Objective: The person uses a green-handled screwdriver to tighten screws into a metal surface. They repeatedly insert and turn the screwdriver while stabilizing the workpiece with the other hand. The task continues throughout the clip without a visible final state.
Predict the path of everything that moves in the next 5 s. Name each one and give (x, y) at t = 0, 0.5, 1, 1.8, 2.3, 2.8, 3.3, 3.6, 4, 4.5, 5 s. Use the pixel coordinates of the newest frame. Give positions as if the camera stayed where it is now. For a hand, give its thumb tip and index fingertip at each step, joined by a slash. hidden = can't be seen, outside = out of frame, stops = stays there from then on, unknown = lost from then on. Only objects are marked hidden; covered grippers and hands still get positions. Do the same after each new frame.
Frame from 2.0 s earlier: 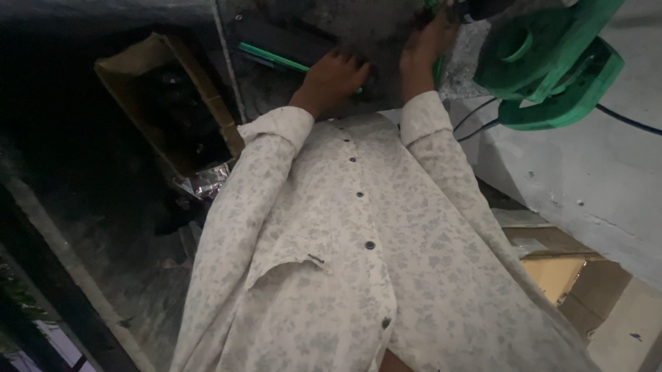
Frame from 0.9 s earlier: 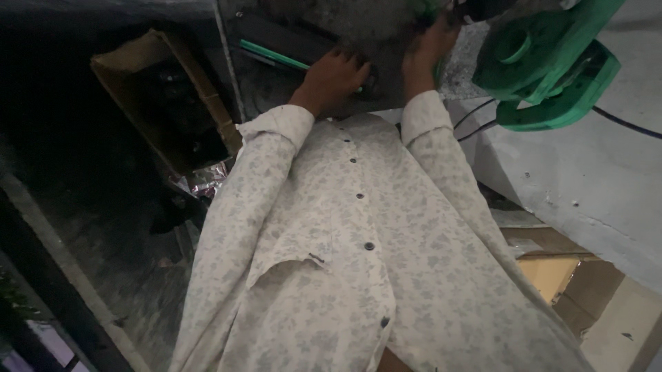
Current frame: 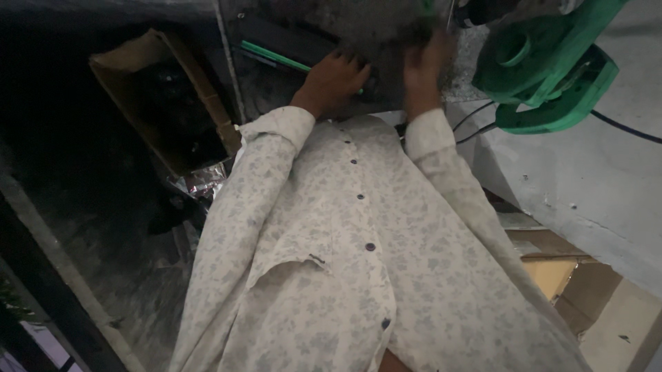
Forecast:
black toner cartridge with green roller: (304, 54) (304, 55) (310, 56) (328, 67) (322, 40) (333, 38) (329, 36) (328, 34) (314, 35) (324, 39) (327, 45)
green-handled screwdriver: (426, 5) (402, 71) (394, 75) (397, 75) (412, 92) (524, 164) (480, 150) (478, 149) (445, 123) (425, 126) (436, 124)
left hand: (363, 83)/(373, 61) (360, 79)/(371, 57) (359, 84)/(366, 60) (278, 17)/(269, 38) (343, 46)/outside (348, 75)/(335, 13) (351, 74)/(340, 24) (335, 34)/(336, 17) (363, 56)/(384, 41) (356, 72)/(380, 53) (362, 79)/(380, 64)
right hand: (440, 6)/outside (380, 65)/(384, 67) (378, 65)/(374, 76) (377, 88)/(388, 81) (418, 110)/(412, 92) (570, 179)/(609, 168) (532, 166)/(559, 160) (531, 163)/(558, 158) (477, 134)/(484, 136) (448, 135)/(450, 139) (463, 136)/(472, 130)

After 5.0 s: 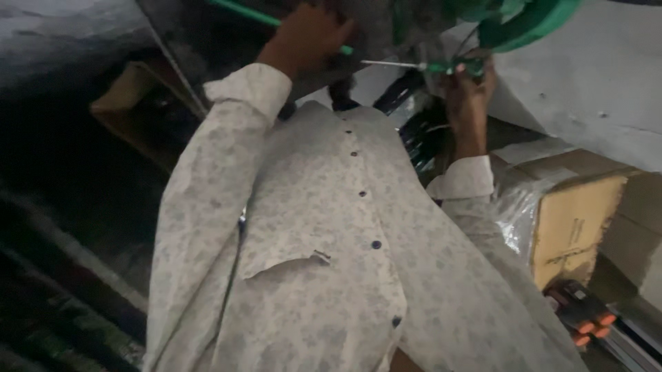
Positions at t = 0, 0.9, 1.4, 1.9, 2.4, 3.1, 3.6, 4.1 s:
black toner cartridge with green roller: (283, 21) (277, 20) (276, 20) (278, 20) (254, 26) stops
green-handled screwdriver: (424, 67) (423, 64) (422, 66) (425, 61) (407, 49) (409, 43) stops
left hand: (331, 44)/(344, 22) (327, 47)/(342, 12) (322, 46)/(342, 11) (324, 49)/(341, 11) (301, 38)/(318, 3) stops
right hand: (456, 70)/(466, 61) (475, 67)/(471, 65) (467, 66)/(467, 59) (477, 62)/(471, 54) (454, 41)/(444, 42) (455, 34)/(456, 35) (457, 42)/(467, 25) (464, 31)/(465, 23)

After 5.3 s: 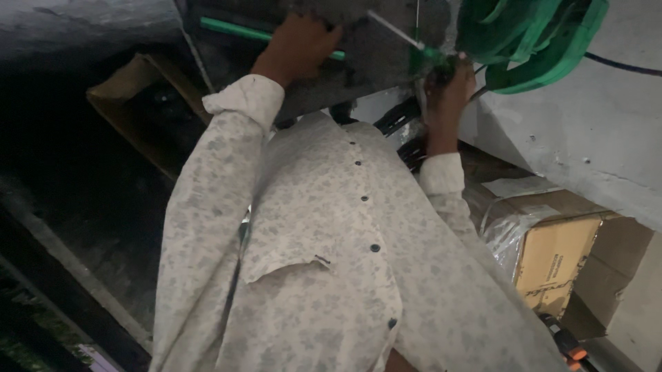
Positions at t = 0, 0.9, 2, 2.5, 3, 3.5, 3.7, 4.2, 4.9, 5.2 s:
black toner cartridge with green roller: (275, 35) (282, 48) (267, 53) (255, 60) (257, 60) (279, 54) (281, 45) (274, 45) (269, 48) (269, 50)
green-handled screwdriver: (422, 48) outside (433, 47) (399, 84) (400, 86) (412, 79) (409, 74) (405, 67) (402, 72) (402, 72)
left hand: (318, 57)/(340, 26) (335, 55)/(350, 31) (312, 77)/(320, 40) (294, 86)/(296, 43) (298, 88)/(298, 44) (331, 75)/(341, 44) (329, 63)/(346, 33) (326, 65)/(339, 32) (317, 73)/(333, 43) (318, 76)/(334, 43)
right hand: (463, 56)/(456, 53) outside (471, 59)/(467, 57) (446, 88)/(448, 90) (446, 90)/(448, 93) (440, 84)/(441, 79) (435, 77)/(439, 67) (435, 69)/(443, 51) (429, 72)/(439, 62) (443, 66)/(444, 62)

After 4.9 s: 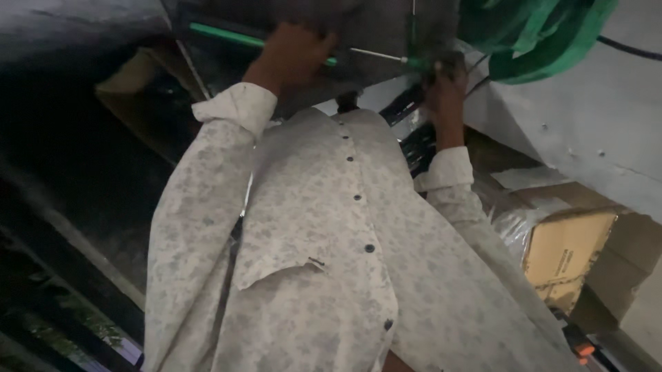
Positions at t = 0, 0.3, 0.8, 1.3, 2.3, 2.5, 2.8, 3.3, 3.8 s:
right hand: (434, 59)/(445, 48) (449, 52)/(451, 48) (442, 56)/(446, 43) (448, 57)/(445, 52) (442, 61)/(449, 49) (454, 47)/(450, 49) (457, 50)/(446, 50) (456, 48)/(456, 48) (452, 57)/(454, 49)

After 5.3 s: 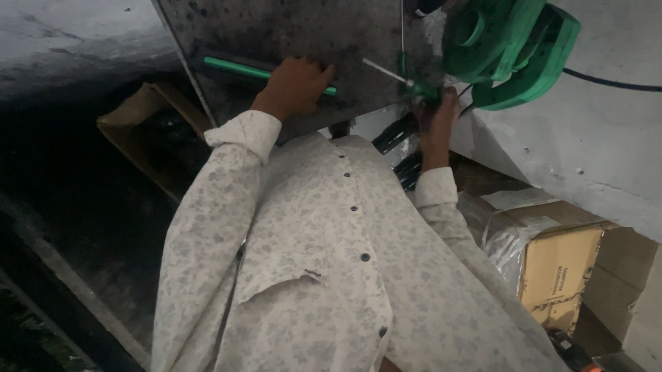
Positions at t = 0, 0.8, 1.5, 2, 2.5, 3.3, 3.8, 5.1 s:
black toner cartridge with green roller: (271, 74) (282, 91) (283, 90) (284, 89) (284, 90) (286, 87) (265, 84) (265, 76)
green-handled screwdriver: (411, 84) (381, 4) outside outside outside outside (416, 28) (407, 86)
left hand: (313, 98)/(331, 66) (332, 107)/(340, 83) (332, 102)/(341, 81) (334, 102)/(342, 82) (333, 108)/(343, 83) (335, 103)/(346, 81) (298, 98)/(288, 62) (295, 93)/(287, 52)
right hand: (425, 90)/(434, 89) (407, 9)/(407, 2) (397, 0)/outside outside outside outside (448, 45)/(461, 35) (439, 93)/(459, 83)

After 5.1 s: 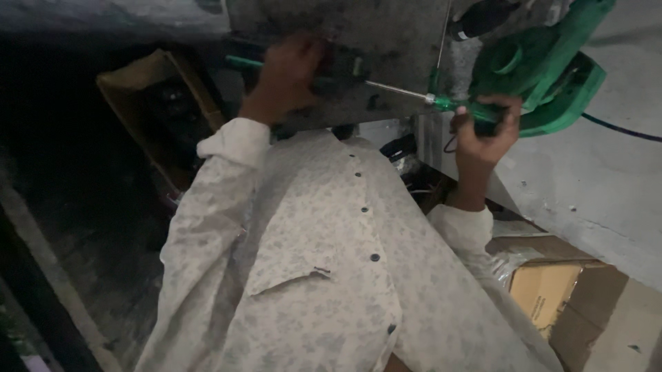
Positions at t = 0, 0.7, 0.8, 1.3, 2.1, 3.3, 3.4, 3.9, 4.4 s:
green-handled screwdriver: (432, 99) (408, 117) (409, 113) (404, 117) (406, 113) stops
left hand: (320, 87)/(323, 43) (345, 91)/(364, 66) (344, 90)/(365, 65) (345, 92)/(365, 54) (348, 93)/(365, 54) (343, 87)/(365, 53) stops
right hand: (462, 111)/(482, 106) (439, 113)/(441, 110) (439, 111)/(443, 105) (433, 119)/(436, 108) (430, 118)/(432, 114) (427, 121)/(441, 106) (438, 114)/(439, 112) (435, 117)/(437, 106) (444, 110)/(437, 109)

